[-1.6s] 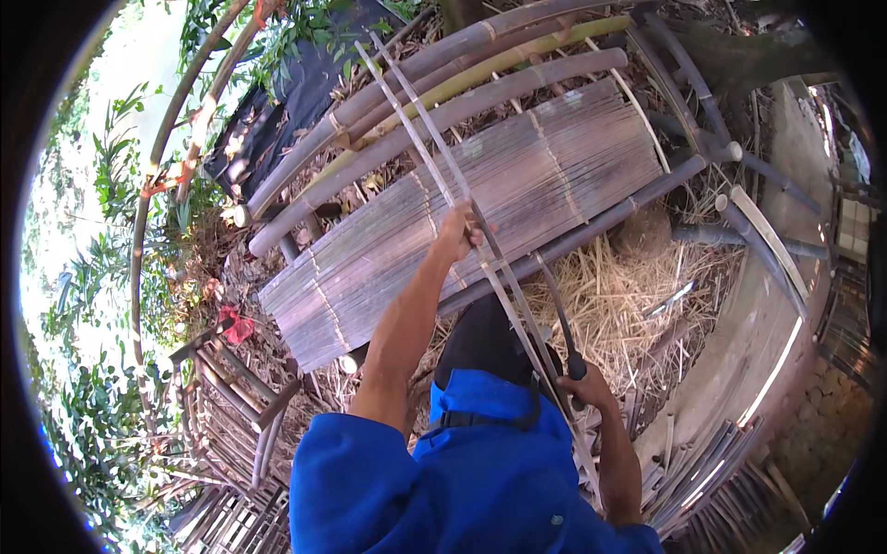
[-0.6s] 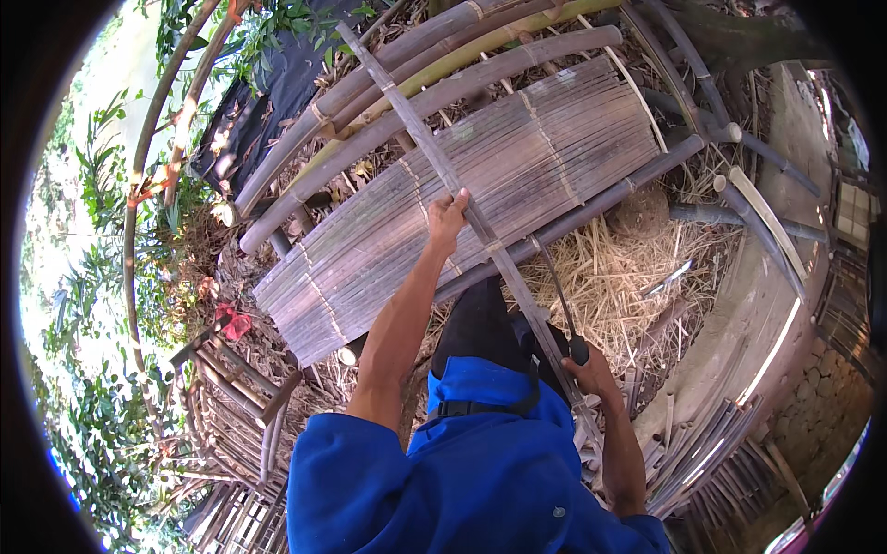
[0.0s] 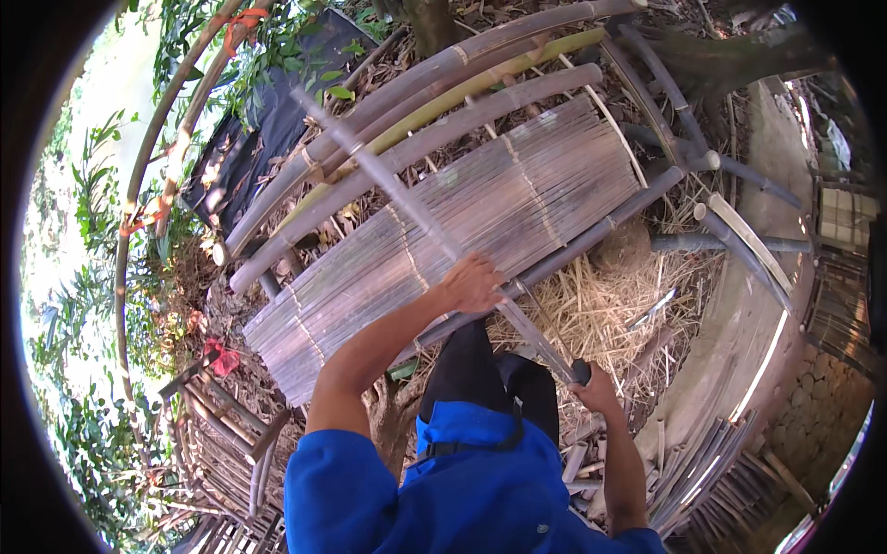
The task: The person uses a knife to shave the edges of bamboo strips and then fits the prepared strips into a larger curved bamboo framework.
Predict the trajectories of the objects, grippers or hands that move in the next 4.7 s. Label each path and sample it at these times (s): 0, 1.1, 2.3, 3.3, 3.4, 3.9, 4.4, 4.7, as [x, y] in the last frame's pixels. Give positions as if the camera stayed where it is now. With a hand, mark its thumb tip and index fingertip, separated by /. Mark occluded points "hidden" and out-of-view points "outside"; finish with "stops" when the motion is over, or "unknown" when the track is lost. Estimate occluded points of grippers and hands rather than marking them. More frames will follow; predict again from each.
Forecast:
machete with black handle: [552, 332] [504, 132] [539, 228] [572, 229] [572, 229] [582, 229] [593, 235] [622, 183]
pair of thin bamboo strips: [450, 249] [409, 251] hidden hidden hidden hidden hidden hidden
long half-split bamboo pole: [399, 157] [399, 157] [399, 157] [399, 157] [418, 139] [414, 141] [428, 139] [467, 182]
left hand: [503, 300]/[492, 286] [382, 280]/[374, 287] [391, 200]/[383, 202] [380, 192]/[365, 168] [378, 178]/[363, 155] [376, 181]/[365, 153] [372, 188]/[362, 156] [377, 207]/[378, 170]
right hand: [568, 386]/[583, 368] [501, 140]/[501, 146] [523, 253]/[534, 246] [544, 256]/[559, 257] [547, 259]/[561, 260] [559, 258]/[567, 260] [571, 275]/[583, 273] [597, 245]/[620, 233]

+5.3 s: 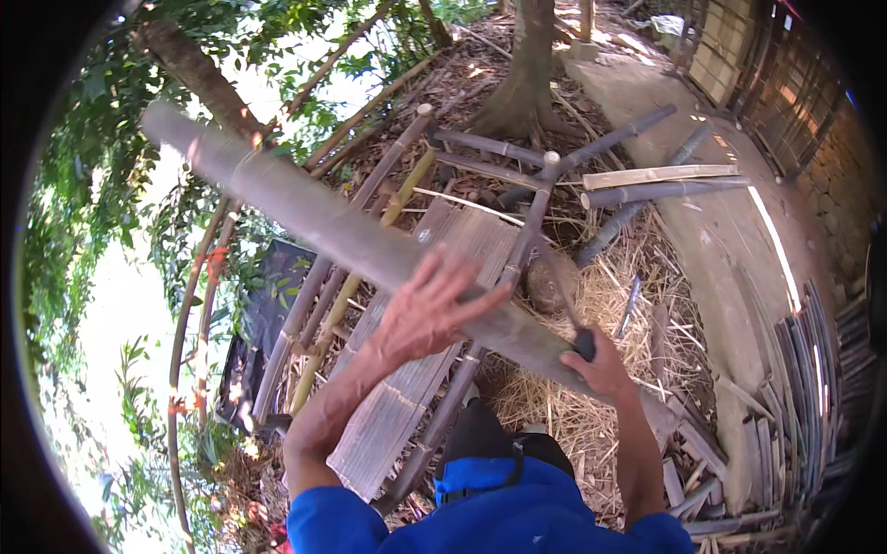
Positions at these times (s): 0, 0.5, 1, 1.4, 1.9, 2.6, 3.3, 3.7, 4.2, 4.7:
machete with black handle: [565, 295] [671, 360] [720, 382] [708, 369] [778, 357] [763, 395] [752, 403] [753, 400] [779, 371] [769, 392]
long half-split bamboo pole: [416, 270] [501, 194] [723, 177] [734, 165] [745, 273] [708, 338] [706, 346] [711, 345] [743, 329] [737, 336]
left hand: [455, 322]/[469, 278] outside [681, 147]/[674, 114] [740, 114]/[727, 86] [772, 312]/[785, 284] [732, 386]/[746, 381] [731, 395]/[747, 393] [735, 400]/[752, 395] unknown
right hand: [556, 360]/[572, 337] [633, 437]/[659, 414] [672, 423]/[685, 424] [660, 401]/[670, 408] [724, 418]/[745, 409] [693, 474]/[733, 454] [683, 480]/[721, 458] [686, 474]/[723, 457] [723, 459]/[748, 450] [719, 446]/[725, 443]

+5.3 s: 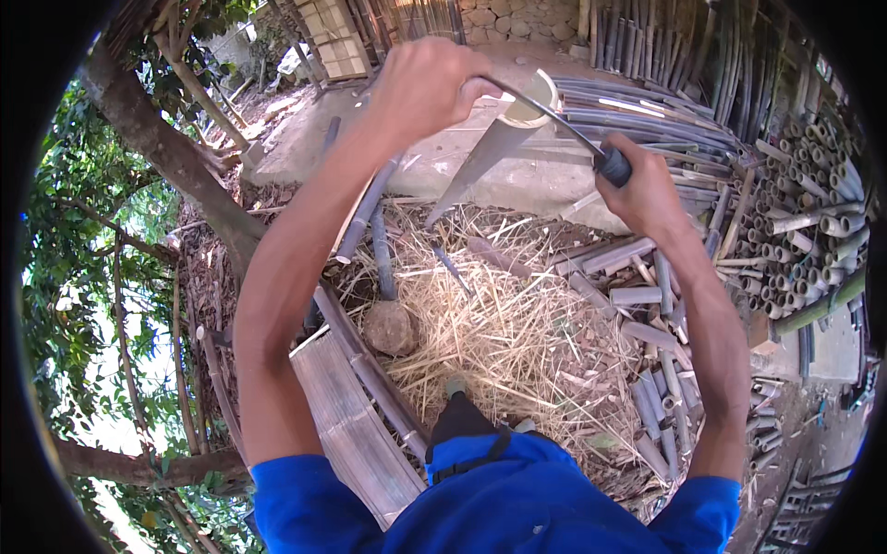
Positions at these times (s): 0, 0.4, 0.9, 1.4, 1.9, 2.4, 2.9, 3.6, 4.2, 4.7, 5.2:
machete with black handle: [554, 118] [477, 93] [466, 158] [448, 116] outside [445, 76] [454, 155] [369, 195] [387, 167] [438, 167] [488, 272]
long half-split bamboo pole: [488, 152] [430, 121] [461, 136] [425, 105] [408, 94] [489, 70] [381, 129] [280, 214] [340, 189] [382, 174] [412, 177]
narrow bamboo offcut strip: hidden hidden hidden hidden hidden hidden hidden [312, 112] [386, 123] [434, 135] [462, 151]
left hand: [491, 90]/[481, 82] [443, 19]/[430, 32] [406, 139]/[413, 130] [381, 101]/[379, 95] outside outside unknown
right hand: [600, 181]/[607, 171] [525, 160]/[536, 152] [498, 193]/[507, 188] [483, 139]/[485, 124] [534, 74]/[533, 46] [667, 111]/[687, 56] [484, 213]/[519, 198] [402, 260]/[415, 226] [457, 249]/[475, 221] [455, 219]/[476, 211] [512, 298]/[520, 286]

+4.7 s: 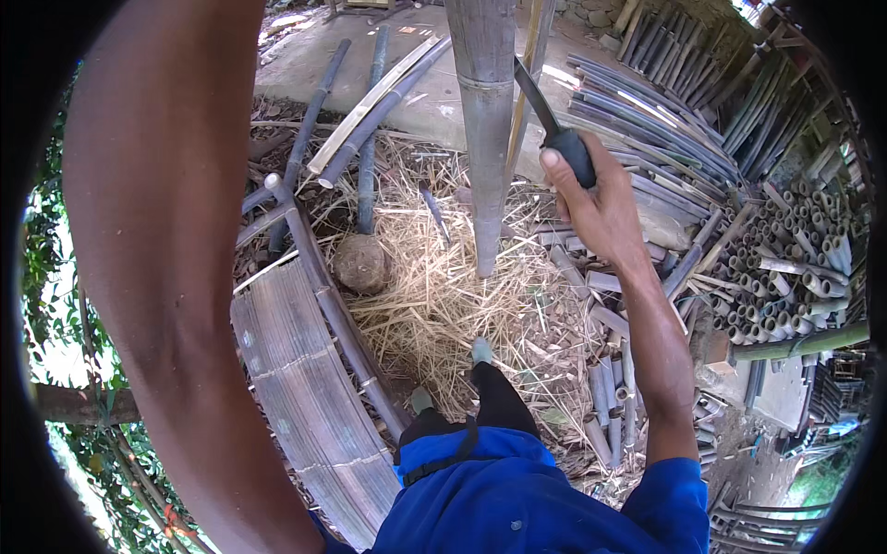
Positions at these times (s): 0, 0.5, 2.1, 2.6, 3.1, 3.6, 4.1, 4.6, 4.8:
machete with black handle: [532, 94] [496, 223] hidden [785, 165] [667, 222] [544, 275] [384, 340] [464, 330] [443, 315]
long half-split bamboo pole: [484, 76] [493, 95] [450, 131] [253, 305] [239, 302] [278, 324] [320, 335] [328, 328] [343, 310]
narrow bamboo offcut strip: [531, 62] [537, 88] [525, 131] [681, 198] [635, 192] [567, 186] stops
left hand: outside outside [57, 255]/[79, 272] [45, 331]/[46, 338] [87, 319]/[98, 290] [210, 360]/[230, 294] [255, 360]/[255, 306] [285, 367]/[276, 311] [266, 367]/[284, 299]
right hand: [544, 152]/[550, 153] [516, 254]/[525, 244] outside [794, 107]/[795, 114] unknown

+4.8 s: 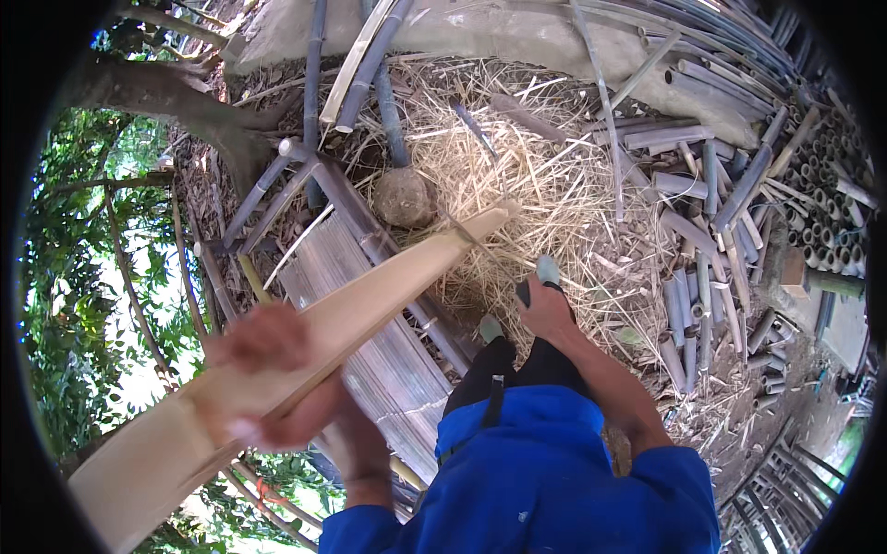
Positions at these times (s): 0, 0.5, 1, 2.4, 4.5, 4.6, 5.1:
machete with black handle: [488, 252] [512, 254] [548, 235] [423, 320] [430, 308] [439, 310] [426, 313]
long half-split bamboo pole: [305, 339] [320, 326] [269, 360] [306, 414] [327, 402] [328, 399] [334, 400]
right hand: [516, 297]/[532, 284] [539, 294]/[550, 278] [561, 260]/[568, 246] [443, 344]/[452, 325] [446, 343]/[449, 322] [451, 332]/[456, 312] [452, 339]/[453, 317]

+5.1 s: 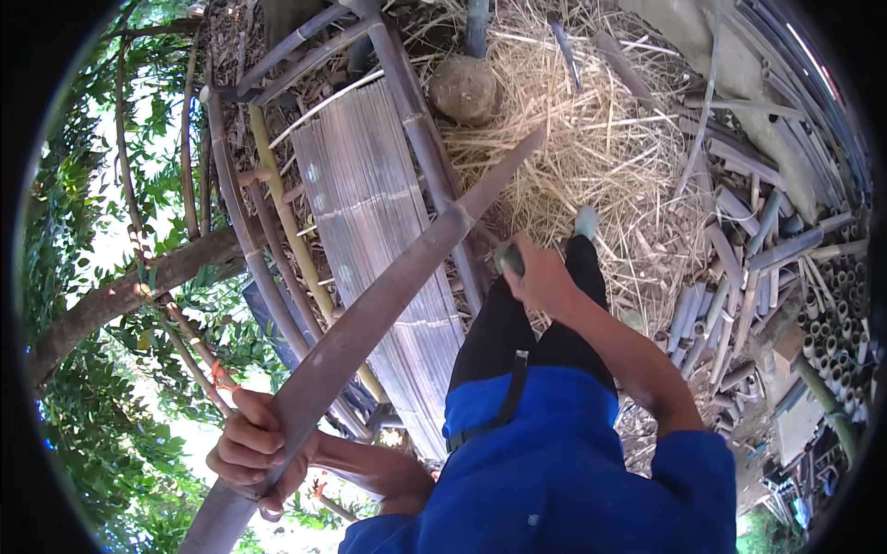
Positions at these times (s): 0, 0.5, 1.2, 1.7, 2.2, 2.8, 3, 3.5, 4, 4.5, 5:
machete with black handle: [481, 231] [463, 213] [540, 196] [499, 186] [494, 190] [517, 186] [522, 176] [501, 183] [534, 172] [513, 171] [521, 166]
long half-split bamboo pole: [353, 332] [352, 340] [365, 273] [390, 289] [388, 299] [401, 298] [405, 292] [407, 293] [412, 282] [409, 287] [414, 290]
left hand: [272, 510]/[250, 472] [283, 509]/[261, 478] [230, 412]/[231, 363] [241, 403]/[249, 385] [248, 404]/[262, 390] [263, 407]/[275, 392] [265, 407]/[276, 393] [266, 396]/[276, 398] [258, 388]/[274, 392] [261, 391]/[277, 395] [267, 405]/[282, 408]
right hand: [501, 273]/[511, 248] [505, 275]/[510, 250] [540, 225]/[550, 210] [512, 211]/[515, 202] [520, 210]/[521, 201] [522, 212]/[524, 202] [532, 219]/[535, 204] [524, 217]/[525, 204] [539, 206]/[538, 194] [525, 207]/[524, 194] [533, 204]/[533, 188]

